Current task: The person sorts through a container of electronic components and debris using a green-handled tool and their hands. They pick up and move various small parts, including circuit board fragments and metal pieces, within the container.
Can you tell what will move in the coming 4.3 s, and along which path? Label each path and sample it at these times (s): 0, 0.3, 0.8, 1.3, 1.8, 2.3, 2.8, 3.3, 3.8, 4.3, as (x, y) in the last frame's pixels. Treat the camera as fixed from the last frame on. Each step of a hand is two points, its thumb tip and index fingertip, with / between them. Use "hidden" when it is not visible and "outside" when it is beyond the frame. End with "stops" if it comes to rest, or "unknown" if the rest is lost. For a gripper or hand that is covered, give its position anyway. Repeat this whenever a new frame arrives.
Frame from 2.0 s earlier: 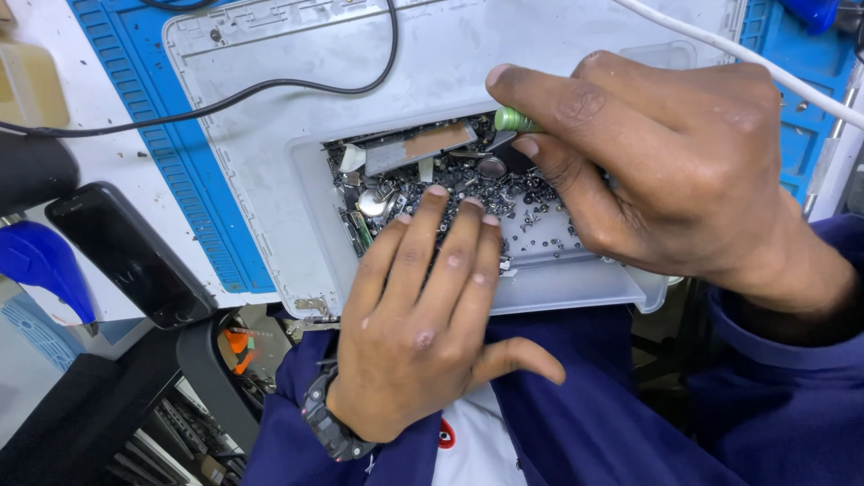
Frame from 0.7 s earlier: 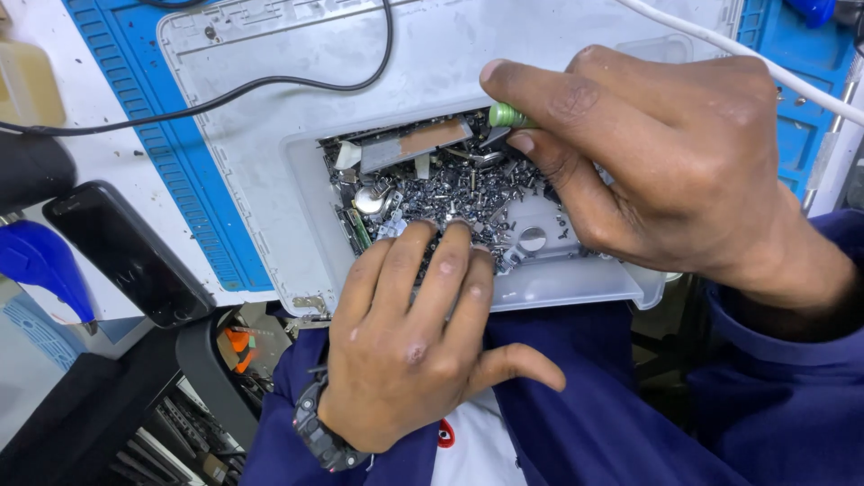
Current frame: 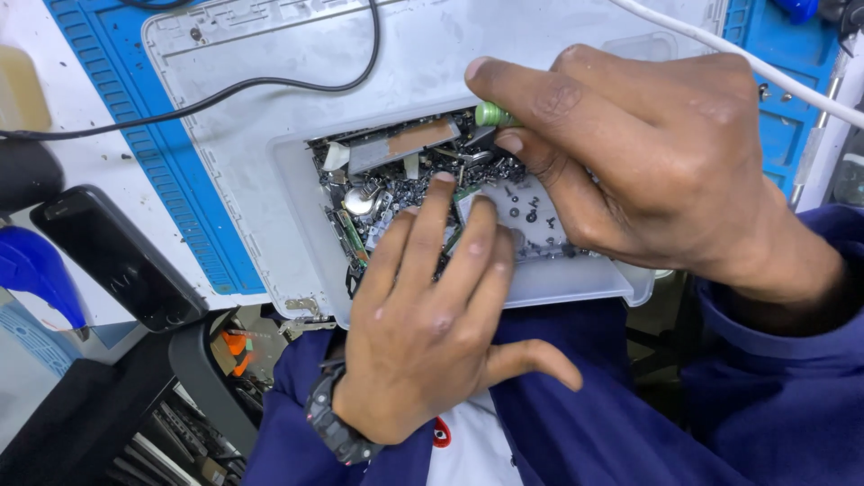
green-handled screwdriver: (493, 115) (583, 61) (575, 70) (556, 76) (556, 75) (602, 50) (587, 58) (574, 68) (570, 69) (569, 73)
small green wireless card with white label: (468, 204) (479, 212) (492, 197) (499, 198) hidden hidden hidden (517, 241) (526, 242) (536, 243)
left hand: (591, 383)/(501, 235) (639, 431)/(589, 245) (661, 387)/(552, 241) (687, 432)/(628, 265) (646, 359)/(559, 200) (655, 381)/(571, 223) (618, 295)/(527, 142) (639, 359)/(594, 213) (637, 371)/(553, 216) (605, 363)/(514, 241)
right hand: (522, 102)/(481, 76) (589, 85)/(533, 18) (577, 101)/(521, 37) (570, 97)/(515, 40) (573, 97)/(519, 42) (618, 83)/(563, 16) (605, 81)/(548, 19) (592, 93)/(531, 32) (581, 94)/(528, 28) (582, 98)/(526, 36)

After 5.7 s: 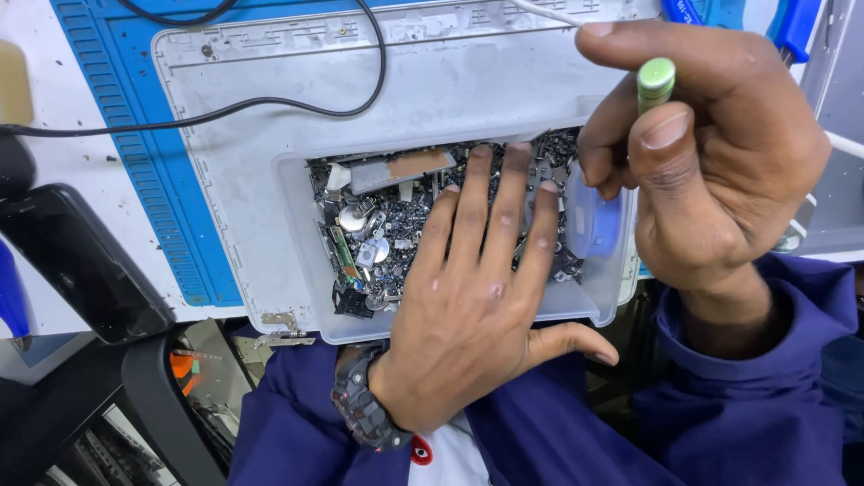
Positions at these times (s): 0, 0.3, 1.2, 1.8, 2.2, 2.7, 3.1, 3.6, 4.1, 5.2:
green-handled screwdriver: (656, 84) (688, 80) (704, 86) (721, 98) (733, 87) (722, 73) (716, 72) (709, 81) (706, 85) hidden
small orange plastic piece: hidden (531, 135) (549, 142) (540, 157) (536, 165) (494, 178) (461, 189) stops
left hand: (631, 364)/(544, 184) (660, 363)/(574, 166) (573, 385)/(523, 256) (629, 337)/(627, 170) (624, 331)/(598, 172) (691, 378)/(639, 180) (660, 361)/(582, 177) (666, 377)/(570, 188) (608, 354)/(506, 199) (390, 297)/(359, 301)
right hand: (662, 118)/(614, 40) (698, 121)/(649, 30) (714, 135)/(647, 37) (746, 147)/(658, 51) (762, 134)/(664, 38) (745, 110)/(663, 22) (723, 109)/(677, 27) (712, 103)/(679, 38) (708, 111)/(680, 43) (542, 293)/(524, 267)

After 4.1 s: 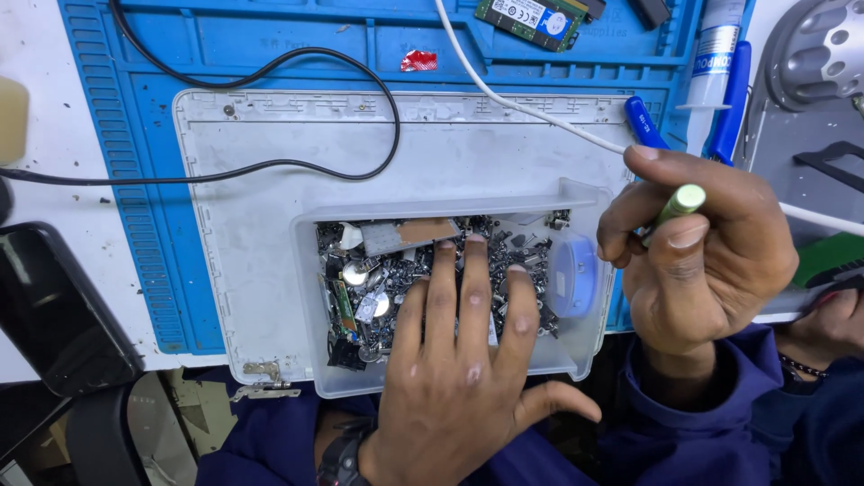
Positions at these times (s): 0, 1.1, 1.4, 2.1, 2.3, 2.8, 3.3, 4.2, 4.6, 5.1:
green-handled screwdriver: (682, 204) hidden hidden hidden hidden (518, 334) (552, 320) (517, 326) (526, 316) (519, 341)
left hand: (608, 417)/(516, 273) (405, 357)/(381, 363) (402, 344)/(381, 352) (397, 346)/(383, 344) (399, 347)/(388, 343) (348, 357)/(338, 358) (341, 368)/(326, 364) (338, 365)/(325, 363) (344, 368)/(330, 366) (347, 361)/(334, 358)
right hand: (687, 227)/(659, 165) (558, 364)/(538, 338) (547, 316)/(513, 274) (564, 366)/(526, 319) (572, 330)/(525, 281) (527, 340)/(455, 295) (559, 325)/(514, 287) (512, 317)/(488, 297) (535, 304)/(473, 275) (523, 330)/(481, 312)

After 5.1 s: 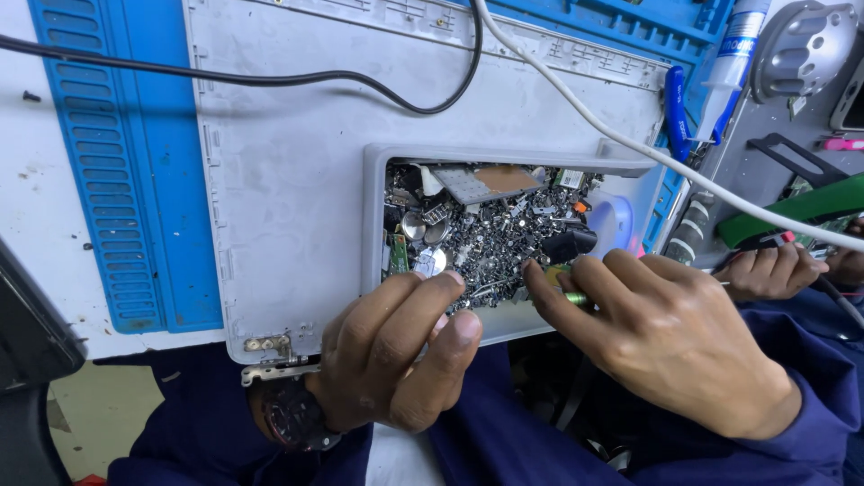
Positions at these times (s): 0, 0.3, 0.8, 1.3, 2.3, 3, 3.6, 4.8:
green-handled screwdriver: (575, 298) (592, 271) hidden hidden hidden hidden (562, 268) hidden
clear plastic container of screws and parts: (502, 243) (499, 240) (499, 238) (497, 240) (498, 238) (496, 239) (491, 236) (477, 237)
left hand: (449, 327)/(463, 324) (449, 319)/(463, 321) (460, 314)/(464, 323) (461, 317)/(461, 329) (469, 322)/(466, 327) (478, 315)/(471, 326) (468, 331)/(473, 325) (486, 310)/(471, 317)
right hand: (575, 288)/(533, 271) (611, 249)/(541, 227) (571, 272)/(530, 250) (591, 261)/(559, 226) (600, 271)/(565, 252) (596, 258)/(558, 247) (551, 246)/(549, 232) (569, 246)/(560, 248)

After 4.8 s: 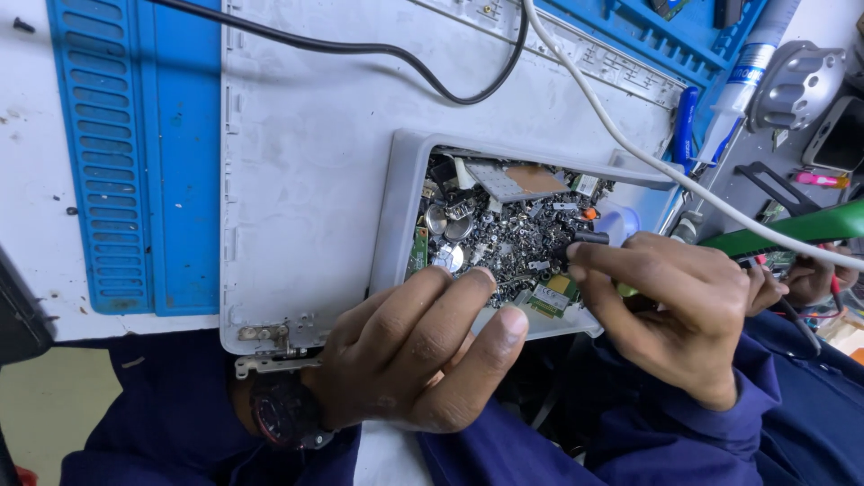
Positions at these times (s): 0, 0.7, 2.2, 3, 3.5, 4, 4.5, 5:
green-handled screwdriver: hidden (604, 329) (522, 304) hidden hidden hidden hidden hidden
clear plastic container of screws and parts: (513, 243) (512, 254) (517, 245) (516, 242) (538, 244) (553, 285) (576, 306) (584, 318)
left hand: (512, 318)/(508, 326) (517, 332)/(522, 298) (508, 325)/(504, 317) (506, 332)/(508, 313) (492, 324)/(507, 314) (538, 340)/(535, 311) (530, 349)/(540, 346) (536, 348)/(543, 356)
right hand: (587, 257)/(577, 258) (542, 327)/(542, 308) (509, 297)/(518, 294) (509, 289)/(529, 296) (515, 285)/(528, 294) (578, 362)/(576, 351) (539, 370)/(555, 358) (567, 381)/(587, 387)

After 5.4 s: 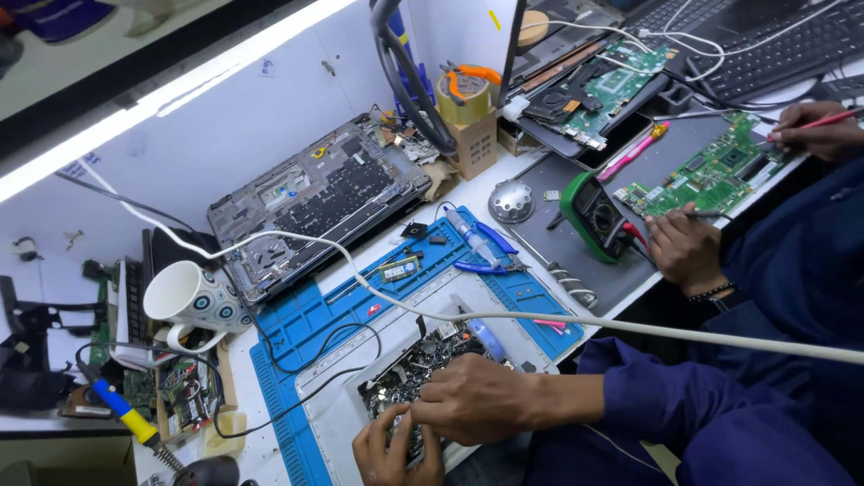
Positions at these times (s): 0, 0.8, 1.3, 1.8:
left hand: (426, 414)/(419, 407) (417, 408)/(413, 407) (414, 399)/(414, 401) (412, 408)/(415, 409)
right hand: (427, 416)/(432, 413) (529, 288)/(527, 287) (532, 285)/(536, 290) (475, 388)/(462, 373)

